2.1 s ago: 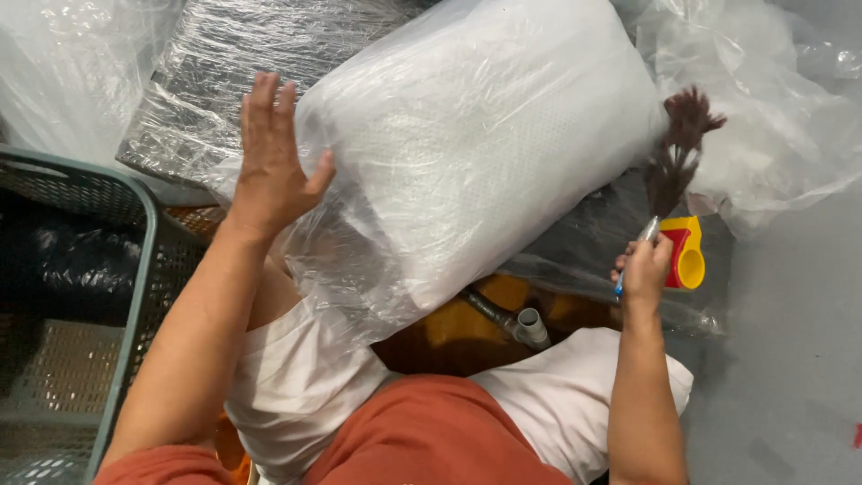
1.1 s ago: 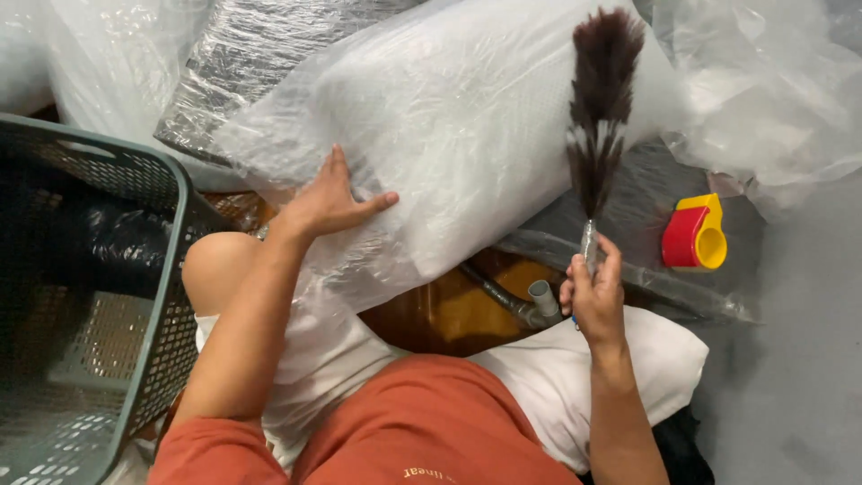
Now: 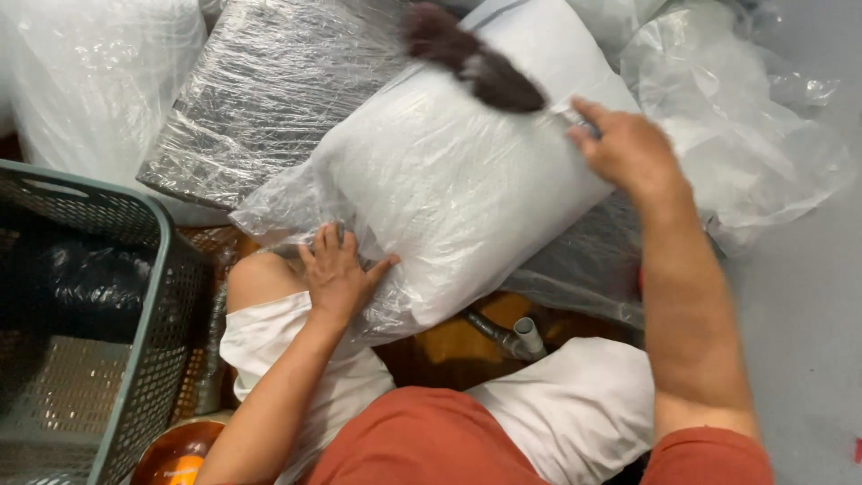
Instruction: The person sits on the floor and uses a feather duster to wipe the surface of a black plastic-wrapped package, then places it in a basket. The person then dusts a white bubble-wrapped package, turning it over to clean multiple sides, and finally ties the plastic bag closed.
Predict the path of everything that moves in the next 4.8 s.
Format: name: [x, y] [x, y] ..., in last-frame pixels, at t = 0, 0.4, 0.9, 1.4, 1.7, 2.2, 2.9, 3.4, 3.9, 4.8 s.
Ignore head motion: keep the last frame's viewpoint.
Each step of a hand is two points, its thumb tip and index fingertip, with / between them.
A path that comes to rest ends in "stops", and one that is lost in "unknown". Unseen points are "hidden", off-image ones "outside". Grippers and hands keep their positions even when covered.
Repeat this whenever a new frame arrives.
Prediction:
white pillow in clear plastic bag: [458, 175] [469, 163] [472, 155] [473, 162] [471, 166] [471, 170] [480, 161] [477, 176] [482, 167] [480, 164]
dark feather duster: [501, 84] [455, 134] [441, 286] [634, 134] [656, 167] [602, 78] [493, 266] [630, 209] [619, 217] [619, 217]
left hand: [396, 260]/[350, 238] [398, 265]/[351, 242] [382, 279]/[364, 269] [390, 259]/[356, 242] [388, 258]/[358, 252] [414, 276]/[390, 265] [399, 274]/[380, 262] [394, 279]/[329, 238] [403, 268]/[338, 231] [422, 252]/[412, 247]
right hand: [575, 132]/[574, 105] [529, 215]/[525, 179] [521, 337]/[524, 305] [660, 228]/[669, 209] [634, 242]/[646, 232] [599, 161]/[609, 134] [558, 328]/[561, 314] [578, 277]/[617, 267] [442, 310]/[459, 297] [388, 293]/[384, 250]

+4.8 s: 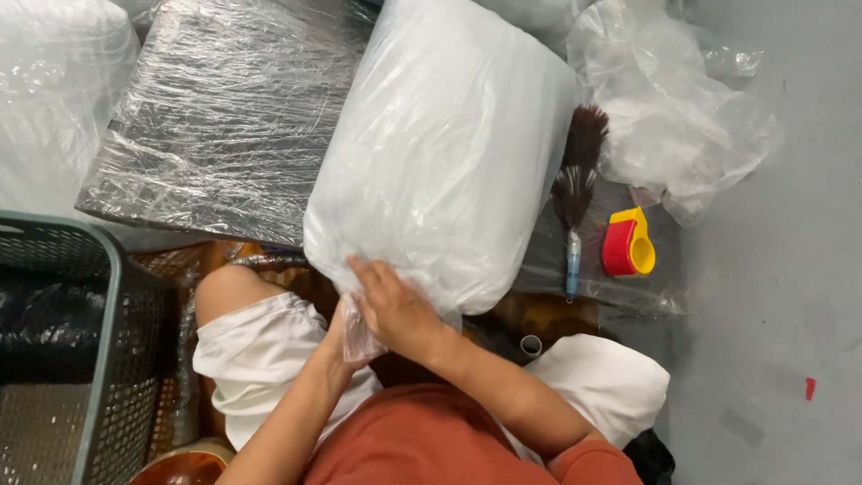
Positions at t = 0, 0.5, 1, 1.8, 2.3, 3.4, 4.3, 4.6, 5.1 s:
white pillow in clear plastic bag: [438, 155] [438, 156] [400, 189] [376, 199] [360, 194] [366, 197] [369, 197] stops
dark feather duster: [575, 199] [575, 199] [588, 153] [627, 155] [624, 120] [610, 77] [450, 233] [636, 111] [551, 114]
left hand: [389, 249]/[380, 245] [370, 277]/[382, 286] [251, 246]/[252, 267] [206, 251]/[185, 280] [192, 245]/[174, 278] [198, 249]/[184, 273] [195, 255]/[182, 278] [200, 248]/[188, 271] [240, 247]/[230, 259]
right hand: [359, 293]/[351, 250] [389, 350]/[385, 323] [551, 258]/[576, 238] [607, 263]/[619, 242] [574, 220]/[584, 231] [592, 160]/[588, 169] [542, 312]/[536, 272] [596, 211]/[601, 217] [530, 207]/[529, 208]

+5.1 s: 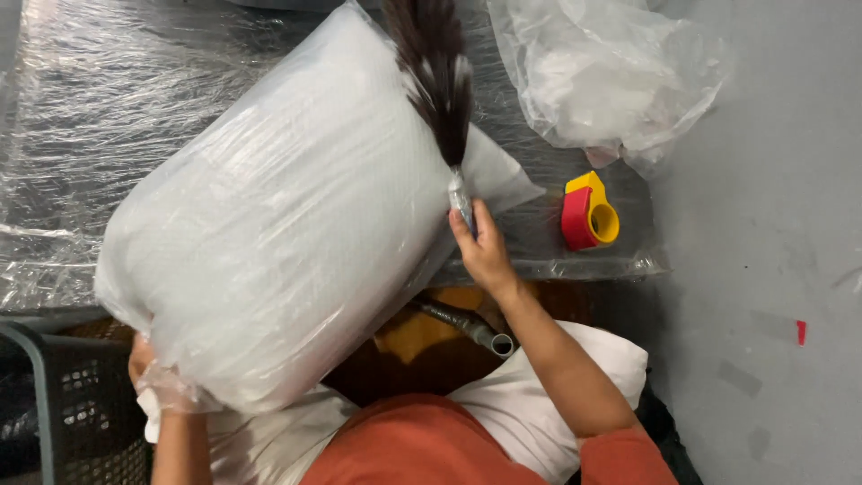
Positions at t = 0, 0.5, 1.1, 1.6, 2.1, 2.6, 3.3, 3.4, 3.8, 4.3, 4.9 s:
white pillow in clear plastic bag: [303, 216] [332, 184] [329, 177] [323, 186] [324, 193] [321, 191] [347, 176] [342, 191] [328, 193] [340, 186] [367, 188]
dark feather duster: [442, 108] [342, 174] [161, 321] [353, 79] [320, 166] [455, 188] [237, 301] [329, 172] [518, 155] [501, 173] [501, 173]
left hand: [164, 310]/[162, 321] [222, 269]/[235, 285] [229, 303]/[227, 294] [258, 320]/[258, 306] [256, 334]/[262, 319] [231, 319]/[242, 316] [284, 328]/[292, 344] [292, 332]/[301, 351] [282, 336]/[282, 327] [330, 315]/[333, 311] [347, 329]/[343, 326]
right hand: [450, 211]/[454, 209] [425, 272]/[415, 226] [358, 336]/[329, 297] [429, 138]/[428, 119] [423, 265]/[412, 229] [478, 300]/[475, 269] [404, 307]/[388, 273] [449, 234]/[444, 202] [519, 223]/[543, 206] [418, 266]/[429, 244] [420, 288]/[411, 290]

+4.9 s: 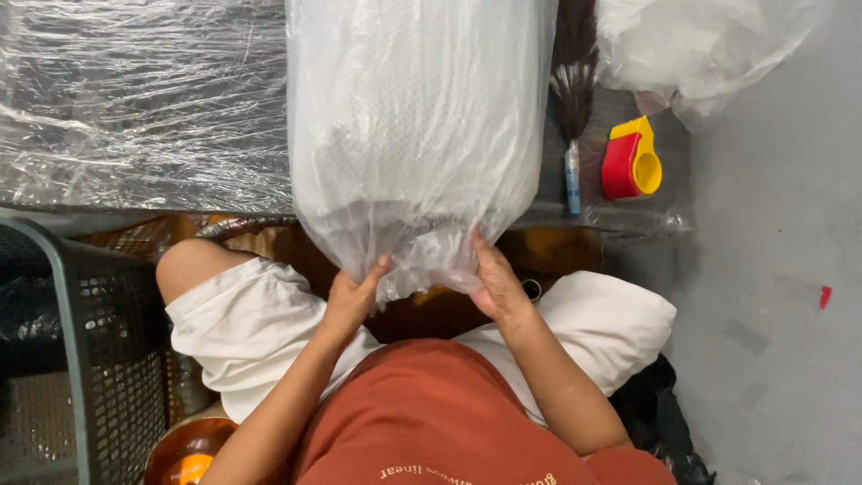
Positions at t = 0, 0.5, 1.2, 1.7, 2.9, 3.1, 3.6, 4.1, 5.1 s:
white pillow in clear plastic bag: [420, 108] [421, 121] [421, 100] [423, 98] [422, 123] [420, 126] [418, 139] [427, 161] [425, 129]
gray vacuum hose with nozzle: [531, 288] [531, 288] [531, 288] [531, 288] [536, 285] [541, 294] [562, 326] [496, 430] [611, 332]
left hand: [389, 256]/[379, 256] [359, 259]/[347, 246] [395, 272]/[393, 262] [391, 271]/[364, 252] [413, 301]/[397, 255] [391, 272]/[392, 268] [446, 229]/[449, 216] [451, 302]/[449, 267] [490, 269]/[485, 243]
right hand: [469, 220]/[454, 224] [488, 246]/[476, 252] [458, 261]/[461, 250] [444, 259]/[450, 247] [511, 302]/[516, 276] [525, 320]/[527, 285] [540, 314]/[563, 300] [479, 283]/[527, 246] [475, 284]/[514, 243]

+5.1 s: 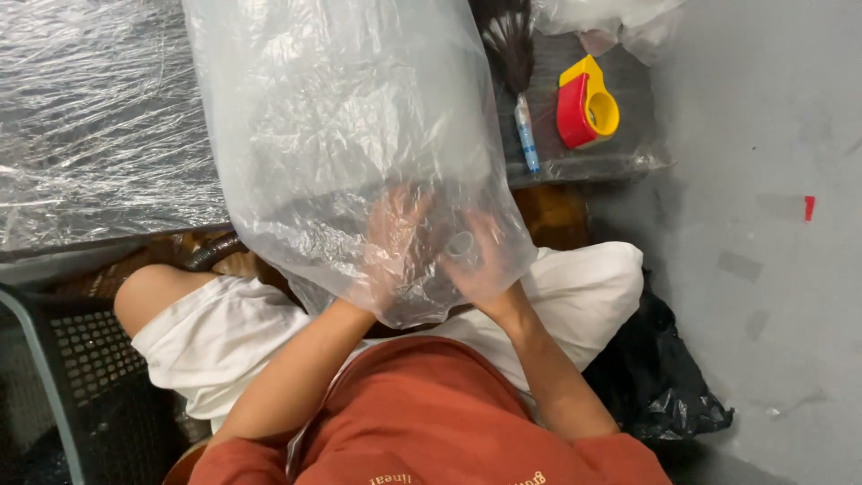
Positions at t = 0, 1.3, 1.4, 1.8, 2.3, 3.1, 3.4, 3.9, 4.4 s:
gray vacuum hose with nozzle: [459, 252] [457, 229] [456, 229] [459, 230] [459, 237] [450, 248] [451, 252] [457, 241] [458, 235]
left hand: [451, 241]/[441, 215] [442, 230]/[441, 218] [443, 228]/[443, 216] [445, 224]/[450, 210] [450, 231]/[460, 221] [458, 199]/[447, 212] [467, 229]/[455, 233] [489, 236]/[468, 225] [487, 228]/[464, 217]
right hand: [433, 258]/[463, 207] [469, 228]/[485, 197] [465, 225]/[480, 194] [462, 225]/[497, 201] [470, 221]/[493, 203] [464, 213]/[499, 205] [466, 211]/[493, 207] [483, 206]/[490, 207] [482, 196]/[494, 192]

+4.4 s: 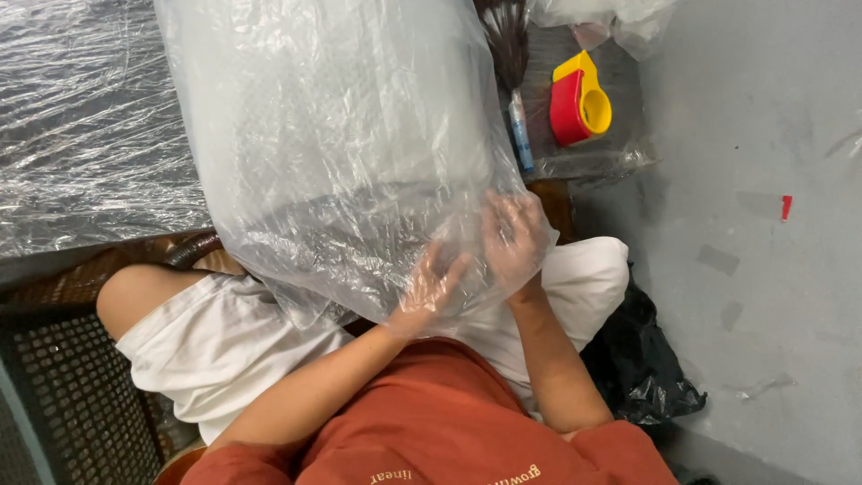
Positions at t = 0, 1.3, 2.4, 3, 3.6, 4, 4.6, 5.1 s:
gray vacuum hose with nozzle: [459, 242] [456, 240] [456, 229] [458, 225] [457, 231] [454, 228] [453, 227] [437, 237]
left hand: [489, 236]/[463, 221] [474, 235]/[460, 217] [490, 249]/[450, 216] [470, 273]/[465, 229] [484, 273]/[471, 227] [481, 238]/[457, 222] [469, 247]/[451, 229] [477, 254]/[433, 224]
right hand: [482, 201]/[497, 199] [469, 251]/[484, 219] [460, 231]/[474, 220] [469, 276]/[476, 237] [481, 229]/[490, 200] [467, 242]/[463, 252] [454, 222]/[445, 245] [416, 241]/[417, 227]

